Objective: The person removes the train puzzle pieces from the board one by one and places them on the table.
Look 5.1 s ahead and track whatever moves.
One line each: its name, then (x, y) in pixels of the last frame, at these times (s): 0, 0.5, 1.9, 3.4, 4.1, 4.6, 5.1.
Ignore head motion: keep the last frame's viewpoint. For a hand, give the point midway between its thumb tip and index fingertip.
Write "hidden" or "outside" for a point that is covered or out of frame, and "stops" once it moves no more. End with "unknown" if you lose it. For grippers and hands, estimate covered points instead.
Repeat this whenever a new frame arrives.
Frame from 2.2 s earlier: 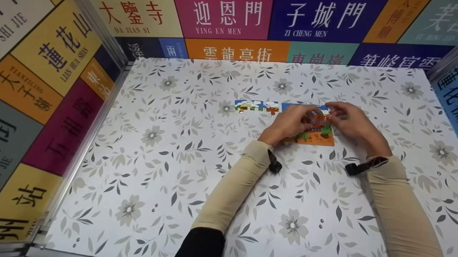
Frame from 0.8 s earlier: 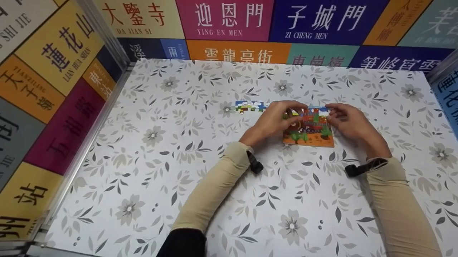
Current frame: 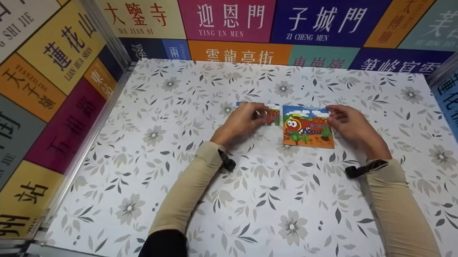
left hand: (273, 113) (272, 115) (304, 122) (311, 118) stops

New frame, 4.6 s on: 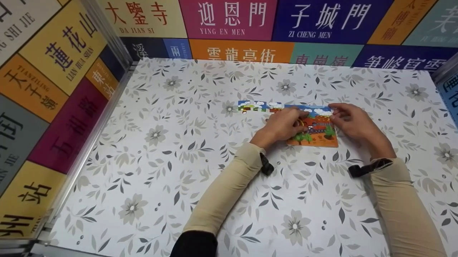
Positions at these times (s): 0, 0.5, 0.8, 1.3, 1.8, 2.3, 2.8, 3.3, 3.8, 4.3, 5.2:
red and blue train body puzzle piece: (311, 126) (311, 124) (310, 124) (306, 124) (289, 115) (269, 111) (261, 111) (260, 119) (261, 120) (257, 118) (257, 118)
left hand: (313, 118) (313, 119) (312, 119) (311, 121) (292, 110) (270, 109) (261, 111) (261, 119) (262, 120) (274, 120) (300, 124)

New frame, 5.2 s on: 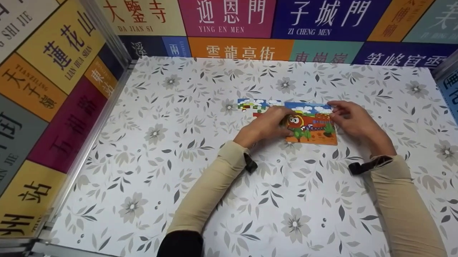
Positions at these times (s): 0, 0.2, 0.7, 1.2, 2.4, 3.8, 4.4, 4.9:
train face puzzle piece: (293, 122) (293, 121) (294, 120) (294, 120) (294, 119) (263, 111) (249, 113) (244, 116)
left hand: (300, 122) (300, 122) (301, 121) (302, 119) (301, 117) (264, 108) (252, 110) (247, 113)

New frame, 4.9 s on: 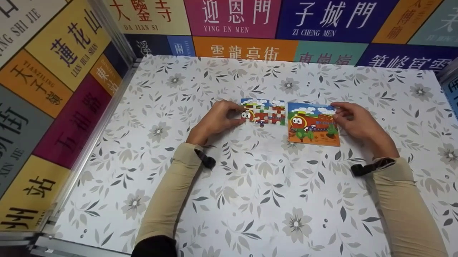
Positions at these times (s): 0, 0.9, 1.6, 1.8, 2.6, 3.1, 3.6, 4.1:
left hand: (250, 113) (248, 115) (254, 110) (265, 112) (316, 132) (328, 133) stops

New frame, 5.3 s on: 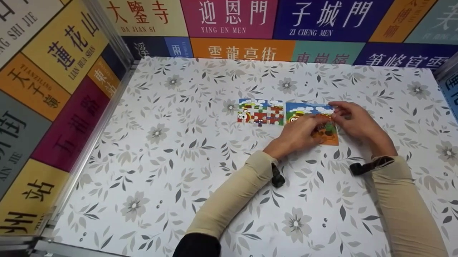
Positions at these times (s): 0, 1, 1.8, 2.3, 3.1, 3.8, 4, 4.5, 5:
orange corner puzzle piece with cactus: (327, 134) (323, 131) (303, 123) (289, 121) (278, 128) (278, 130) (278, 130) (278, 130) hidden
left hand: (330, 127) (330, 127) (307, 120) (293, 118) (284, 124) (283, 126) (283, 126) (285, 126) (304, 130)

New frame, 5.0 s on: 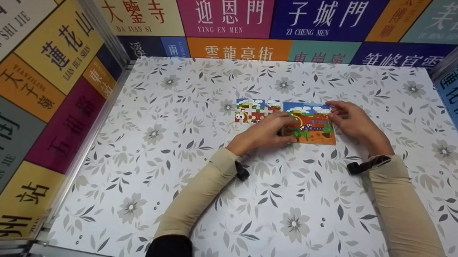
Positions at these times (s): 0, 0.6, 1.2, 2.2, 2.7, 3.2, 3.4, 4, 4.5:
orange edge puzzle piece with green plant: (310, 138) (310, 138) (310, 138) (310, 138) (310, 138) (311, 136) (311, 136) (309, 136) (297, 130)
left hand: (301, 130) (311, 131) (314, 131) (311, 130) (314, 129) (314, 132) (314, 133) (313, 136) (303, 126)

